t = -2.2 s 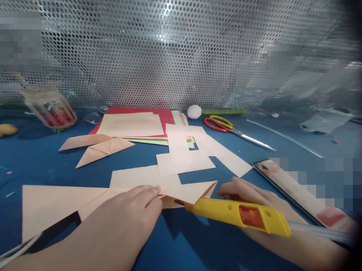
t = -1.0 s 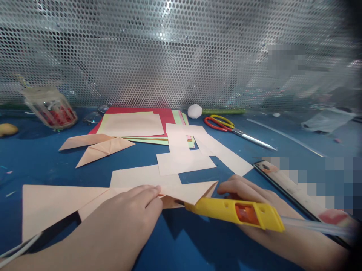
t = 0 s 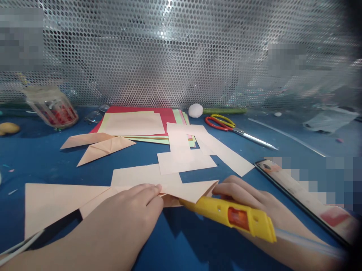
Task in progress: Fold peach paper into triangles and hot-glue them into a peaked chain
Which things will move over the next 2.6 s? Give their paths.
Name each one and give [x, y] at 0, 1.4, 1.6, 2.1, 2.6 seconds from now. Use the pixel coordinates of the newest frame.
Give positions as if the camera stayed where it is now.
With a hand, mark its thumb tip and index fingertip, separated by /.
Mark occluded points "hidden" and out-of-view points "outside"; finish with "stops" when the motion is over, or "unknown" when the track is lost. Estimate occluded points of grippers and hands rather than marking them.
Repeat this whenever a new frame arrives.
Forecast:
yellow hot glue gun: [231, 215] [246, 156] [232, 158] [220, 153] [211, 158]
chain of peach paper triangles: [102, 198] [97, 197] [99, 196] [104, 199] [111, 200]
left hand: [141, 207]/[165, 199] [137, 217]/[160, 188] [139, 219]/[166, 184] [151, 219]/[173, 198] [158, 223]/[180, 195]
right hand: [221, 205]/[207, 201] [232, 162]/[249, 156] [227, 162]/[246, 166] [228, 162]/[230, 160] [218, 195]/[198, 186]

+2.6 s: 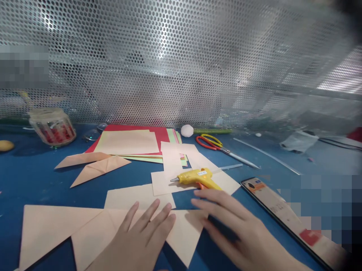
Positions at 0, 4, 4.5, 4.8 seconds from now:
chain of peach paper triangles: [105, 224] outside stops
folded peach paper triangle: [100, 169] [113, 162] [156, 204] [172, 212]
folded peach paper triangle: [80, 159] hidden [144, 195] [160, 200]
left hand: [151, 250]/[173, 217] [111, 160]/[99, 163] [136, 194]/[134, 200] [142, 216]/[146, 221]
right hand: [207, 216]/[189, 207] [195, 246]/[177, 244] [202, 254]/[175, 255] [209, 244]/[181, 236]

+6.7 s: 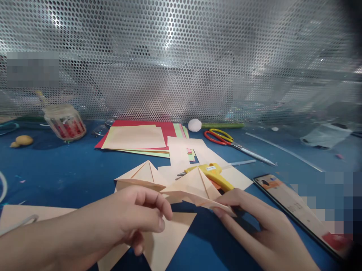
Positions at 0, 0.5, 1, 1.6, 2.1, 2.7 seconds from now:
left hand: [178, 217]/[172, 215] [177, 227]/[164, 223] [170, 227]/[161, 226] [175, 232]/[163, 227] [171, 237]/[164, 234] [156, 244]/[160, 241]

